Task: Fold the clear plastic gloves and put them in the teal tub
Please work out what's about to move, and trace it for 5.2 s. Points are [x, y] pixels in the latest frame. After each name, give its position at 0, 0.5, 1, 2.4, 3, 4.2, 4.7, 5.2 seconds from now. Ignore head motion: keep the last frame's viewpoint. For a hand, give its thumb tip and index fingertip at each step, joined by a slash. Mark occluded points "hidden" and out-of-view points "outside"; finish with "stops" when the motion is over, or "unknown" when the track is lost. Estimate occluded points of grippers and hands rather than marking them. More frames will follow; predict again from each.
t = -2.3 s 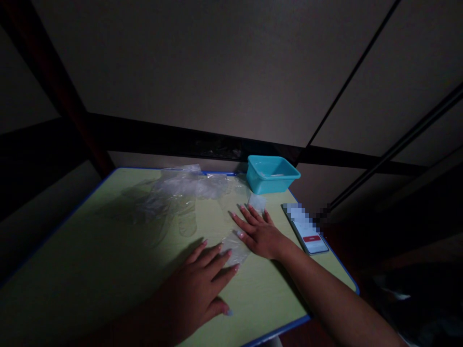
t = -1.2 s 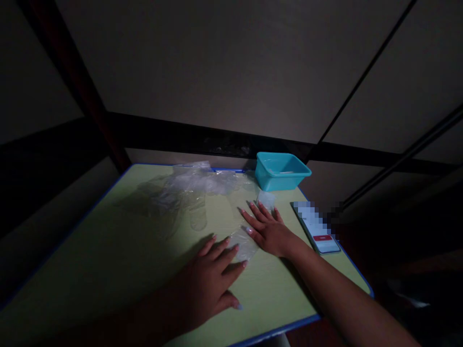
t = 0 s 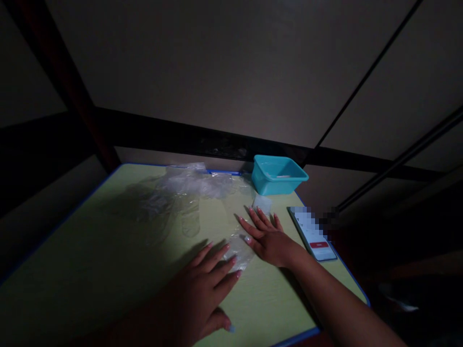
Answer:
left hand: [227, 327]/[244, 279] [228, 324]/[245, 280] [230, 316]/[247, 281] [227, 298]/[240, 270] [226, 301]/[240, 273] [230, 294]/[232, 277] [230, 289]/[234, 273] [223, 297]/[242, 267]
right hand: [246, 240]/[240, 218] [250, 264]/[240, 233] [269, 258]/[263, 232] [253, 285]/[242, 251] [264, 263]/[260, 233] [267, 260]/[262, 231] stops

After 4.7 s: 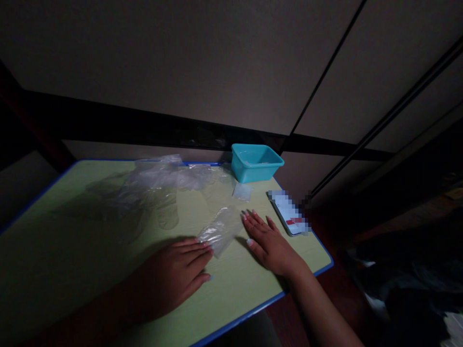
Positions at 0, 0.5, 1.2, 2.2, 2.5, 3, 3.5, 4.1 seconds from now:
left hand: [211, 271]/[216, 257] [207, 281]/[223, 251] [207, 289]/[223, 258] [206, 278]/[218, 251] [208, 279]/[221, 248] [203, 276]/[215, 259] [201, 269]/[215, 248] [204, 270]/[216, 251]

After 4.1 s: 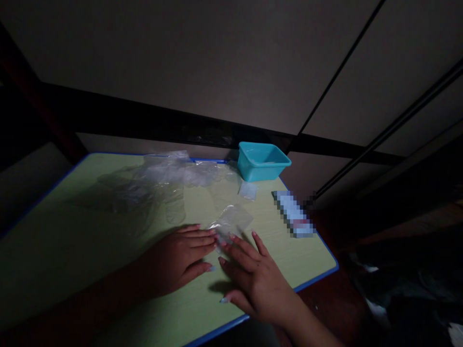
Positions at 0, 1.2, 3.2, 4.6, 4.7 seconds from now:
folded clear plastic glove: [226, 228] [226, 229] [211, 239] stops
left hand: [209, 266]/[221, 248] [206, 252]/[218, 242] [192, 222]/[189, 210] [201, 256]/[215, 228] [201, 256]/[215, 229]
right hand: [225, 299]/[218, 265] [219, 299]/[215, 257] [242, 262]/[233, 243] [230, 282]/[224, 254] [230, 288]/[222, 263]

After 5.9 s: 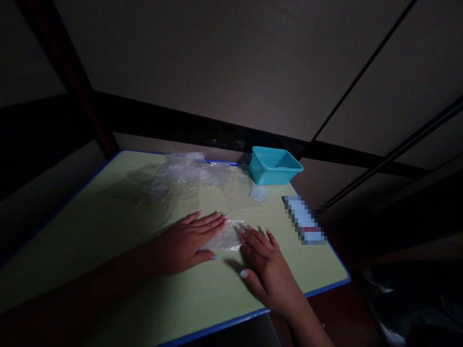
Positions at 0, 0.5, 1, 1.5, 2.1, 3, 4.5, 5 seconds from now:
left hand: [213, 255]/[227, 225] [209, 234]/[222, 221] [207, 240]/[205, 230] [206, 252]/[205, 231] [208, 233]/[207, 228] [209, 240]/[204, 233] [219, 243]/[213, 248] [218, 235]/[210, 247]
right hand: [241, 272]/[237, 245] [244, 269]/[238, 244] [232, 294]/[226, 251] unknown

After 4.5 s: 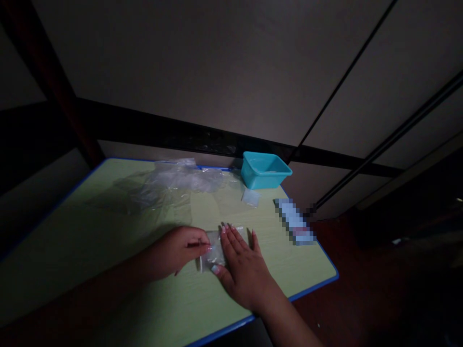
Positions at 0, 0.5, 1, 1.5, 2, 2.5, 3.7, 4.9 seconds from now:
folded clear plastic glove: [221, 248] [218, 247] [220, 249] [220, 249] [216, 257] [224, 253] [224, 257] [222, 249]
left hand: [212, 249]/[206, 254] [212, 240]/[204, 254] [217, 238]/[211, 255] [214, 251]/[219, 237] [206, 252]/[207, 254] [205, 252]/[206, 258] [208, 263]/[214, 253] [208, 243]/[207, 240]

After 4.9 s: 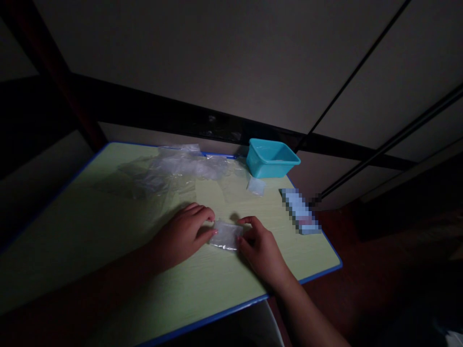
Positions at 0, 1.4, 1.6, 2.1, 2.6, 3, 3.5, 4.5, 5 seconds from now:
left hand: [213, 230]/[213, 227] [216, 238]/[219, 229] [214, 239]/[219, 231] [213, 239]/[218, 231] [212, 244]/[218, 230] [216, 234]/[217, 234] [209, 236]/[216, 227] [210, 250]/[214, 225] [212, 249]/[215, 225]
right hand: [240, 241]/[237, 225] [237, 236]/[230, 231] [235, 235]/[227, 236] [222, 264]/[223, 228] [215, 274]/[221, 230] [214, 279]/[214, 237] [215, 277]/[222, 227] unknown

